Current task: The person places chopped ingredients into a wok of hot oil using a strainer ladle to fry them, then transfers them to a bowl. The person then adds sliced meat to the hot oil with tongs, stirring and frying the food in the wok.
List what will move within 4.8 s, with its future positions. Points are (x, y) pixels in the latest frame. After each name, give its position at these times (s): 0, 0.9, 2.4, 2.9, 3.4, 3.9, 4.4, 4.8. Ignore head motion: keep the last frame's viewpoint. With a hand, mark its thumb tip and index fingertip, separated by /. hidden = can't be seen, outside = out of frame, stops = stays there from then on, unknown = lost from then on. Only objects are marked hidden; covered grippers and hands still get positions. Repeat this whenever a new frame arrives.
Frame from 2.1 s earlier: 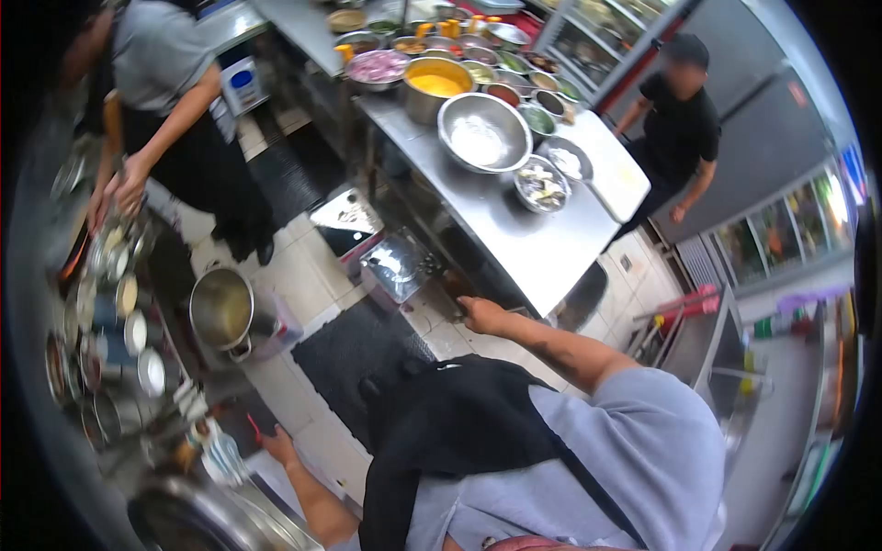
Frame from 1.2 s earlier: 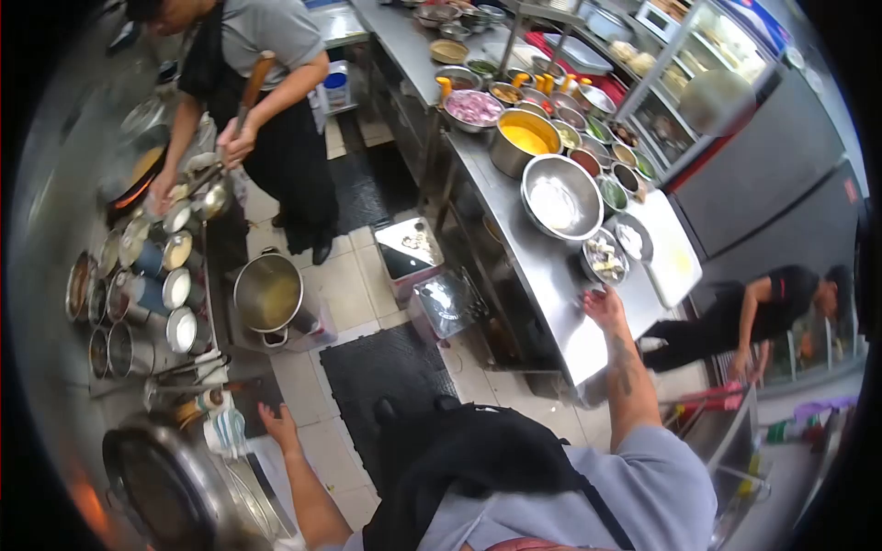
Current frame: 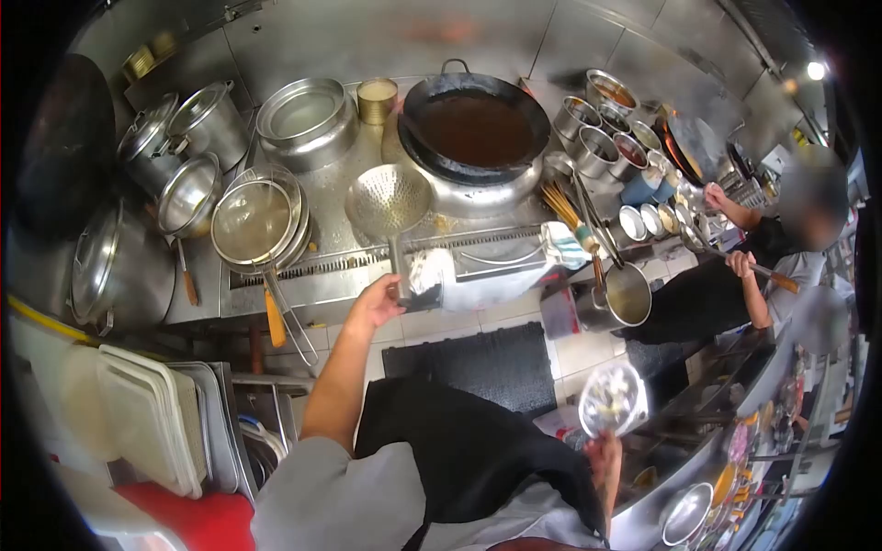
small steel bowl: (612, 399) (375, 154) (467, 114) (444, 154) (407, 194) (414, 224) (402, 233) (476, 235)
perforated steel strainer ladle: (387, 201) (358, 192) (395, 172) (379, 201) stops
floured chopped food pieces: (612, 399) (365, 184) (381, 170) (373, 199) stops
left hand: (397, 277)/(403, 281) (376, 277)/(374, 273) (383, 267)/(389, 259) (381, 274)/(384, 270) (408, 212)/(408, 205) (425, 228)/(428, 227) (418, 240)/(418, 236) (383, 202)/(372, 196)
right hand: (601, 433)/(598, 433) (423, 170)/(432, 167) (496, 148)/(495, 159) (486, 186)/(483, 197) (455, 223)/(453, 236) (442, 257)/(439, 272) (436, 263)/(433, 276) (513, 271)/(507, 281)

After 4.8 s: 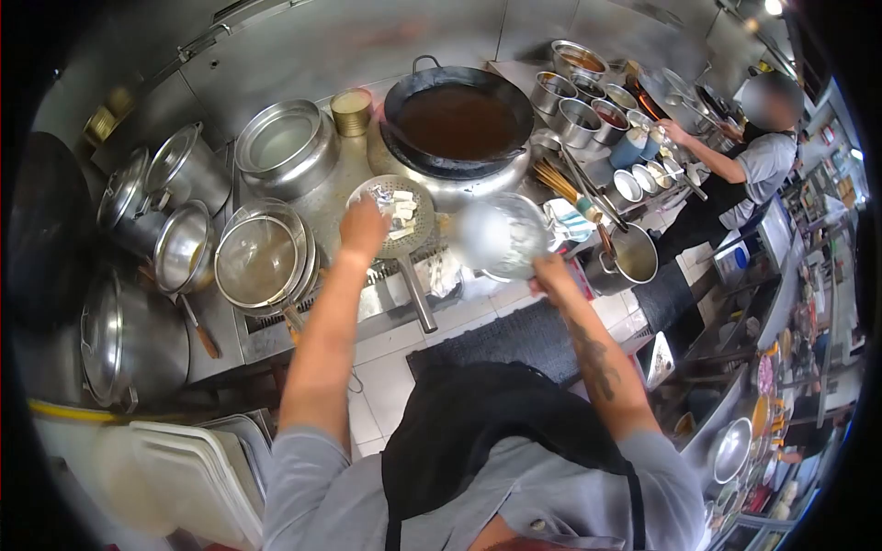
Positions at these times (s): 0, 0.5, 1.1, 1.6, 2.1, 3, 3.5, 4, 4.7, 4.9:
small steel bowl: (504, 237) (616, 281) (638, 304) (687, 382) (676, 456) (693, 481) (693, 490) (685, 484) (676, 518) (676, 516)
perforated steel strainer ladle: (393, 215) (393, 215) (392, 216) (391, 199) (425, 111) (437, 82) (337, 108) (353, 178) (389, 207) (385, 208)
floured chopped food pieces: (398, 215) (398, 215) (393, 216) (388, 201) (420, 113) (454, 125) stops
left hand: (395, 217)/(381, 213) (426, 289)/(430, 294) (419, 300)/(416, 304) (418, 310)/(413, 307) (423, 192)/(419, 196) (422, 144)/(417, 148) (357, 178)/(350, 183) (379, 236)/(385, 233) (412, 309)/(420, 314) (425, 315)/(429, 322)
right hand: (534, 259)/(529, 269) (622, 314)/(615, 314) (640, 338)/(635, 337) (673, 399)/(670, 395) (664, 464)/(665, 458) (675, 491)/(675, 485) (675, 497)/(677, 493) (669, 505)/(669, 502) (672, 518)/(668, 508) (669, 500)/(662, 495)

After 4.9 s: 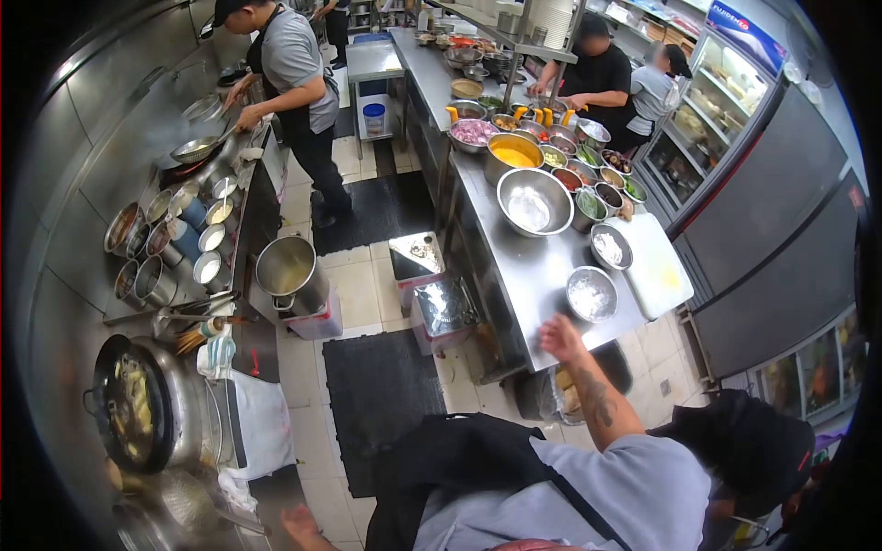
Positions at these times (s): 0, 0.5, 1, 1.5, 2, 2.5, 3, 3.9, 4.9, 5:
fine mesh skimmer with wire handle: outside outside outside outside outside outside outside (109, 383) (118, 423) (119, 426)
white towel: (263, 423) (263, 423) (259, 427) (259, 433) (257, 445) stops
left hand: (277, 511)/(287, 506) (277, 455)/(275, 452) (265, 463)/(267, 452) (270, 455)/(273, 450) (314, 503)/(315, 496) outside outside outside outside outside
right hand: (558, 315)/(546, 323) (367, 390)/(364, 369) (265, 455)/(275, 454) (286, 452)/(284, 450) (262, 493)/(260, 490) outside outside (140, 417)/(139, 418) (147, 447)/(146, 448) (147, 450)/(146, 450)

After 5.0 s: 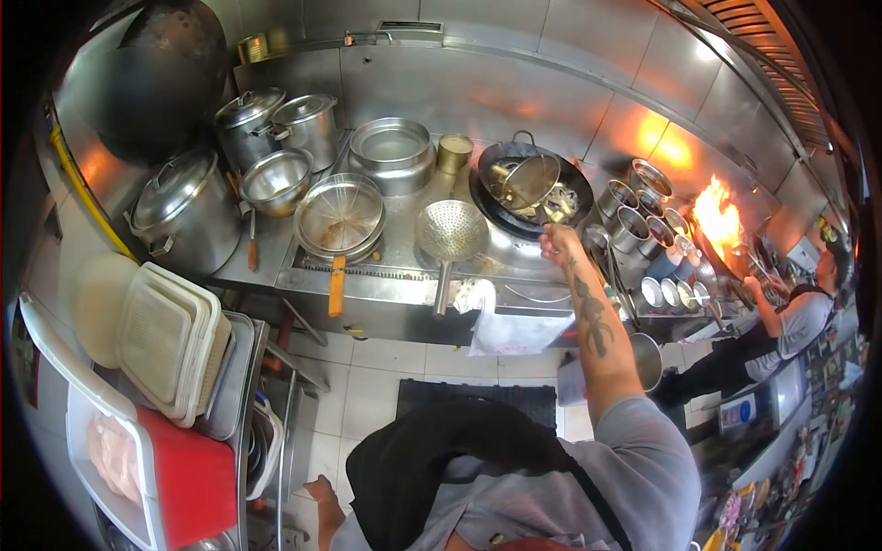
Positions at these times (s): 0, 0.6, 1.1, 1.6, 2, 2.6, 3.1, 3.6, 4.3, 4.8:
fine mesh skimmer with wire handle: (531, 180) (527, 178) (521, 177) (527, 176) (528, 173) (530, 173) (518, 171) (539, 178) (518, 176) (503, 134)
left hand: (324, 480)/(310, 475) (326, 478)/(313, 475) (323, 480)/(312, 482) (319, 478)/(307, 482) (326, 487)/(311, 488) (329, 484)/(315, 486) (330, 482)/(317, 484) (350, 444)/(327, 444) (488, 335)/(472, 327) (495, 355)/(494, 355)
right hand: (550, 229)/(547, 226) (553, 228)/(548, 228) (543, 218)/(539, 218) (548, 220)/(543, 219) (541, 213)/(537, 211) (547, 218)/(543, 217) (540, 214)/(537, 213) (561, 220)/(557, 220) (556, 217)/(551, 216) (528, 183)/(523, 182)

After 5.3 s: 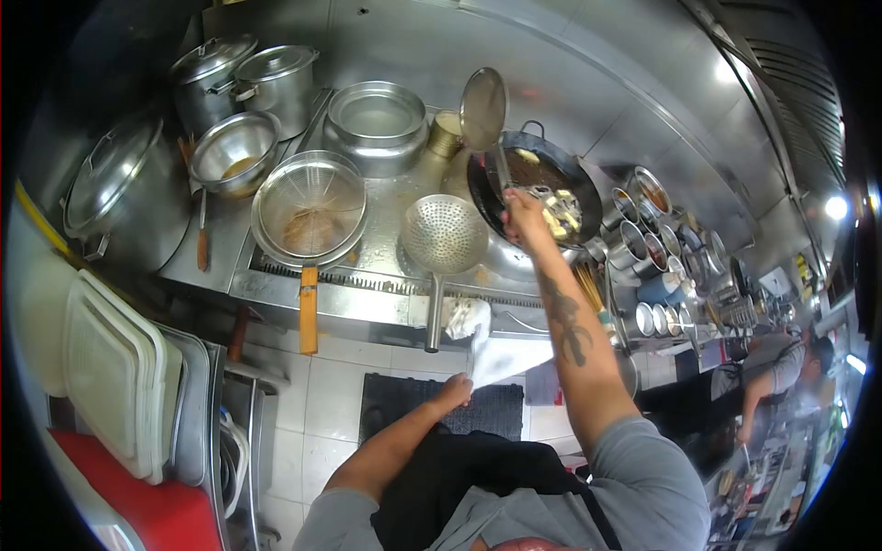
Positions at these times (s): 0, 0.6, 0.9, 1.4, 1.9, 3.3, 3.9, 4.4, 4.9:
fine mesh skimmer with wire handle: (482, 109) (638, 190) (657, 203) (627, 215) (580, 214) (631, 198) (580, 201) (582, 180) (597, 182)
white towel: (507, 357) (545, 367) (555, 373) (547, 373) (544, 376) (538, 384) (552, 371) stops
left hand: (469, 383)/(470, 388) (489, 388)/(485, 392) (491, 389)/(487, 393) (487, 395)/(480, 395) (489, 406)/(482, 402) (470, 410)/(462, 407) (449, 421)/(436, 406) (366, 473)/(344, 470) (362, 473)/(345, 474)
right hand: (513, 196)/(505, 195) (650, 257)/(644, 253) (657, 269)/(650, 266) (648, 271)/(642, 269) (609, 265)/(605, 265) (636, 257)/(629, 255) (601, 251)/(594, 250) (603, 244)/(595, 244) (619, 259)/(610, 256)

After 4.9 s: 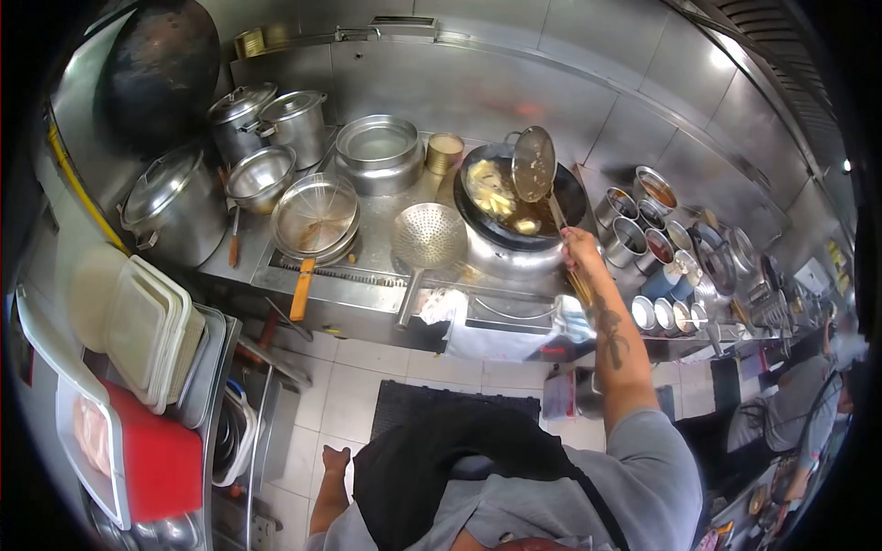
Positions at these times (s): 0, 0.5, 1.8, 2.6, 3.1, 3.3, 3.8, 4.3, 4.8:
fine mesh skimmer with wire handle: (533, 164) (564, 201) (530, 177) (565, 171) (557, 189) (539, 186) (523, 179) (534, 169) (563, 177)
left hand: (346, 450)/(332, 451) (342, 458)/(330, 459) (333, 468)/(324, 470) (331, 469)/(322, 470) (327, 466)/(317, 467) (327, 472)/(318, 474) (332, 474)/(322, 478) (330, 461)/(318, 463) (328, 462)/(318, 464)
right hand: (569, 234)/(562, 233) (600, 253)/(594, 254) (557, 237)/(552, 236) (584, 233)/(580, 231) (576, 237)/(572, 236) (561, 230)/(556, 230) (557, 230)/(551, 230) (564, 233)/(558, 232) (590, 243)/(584, 241)

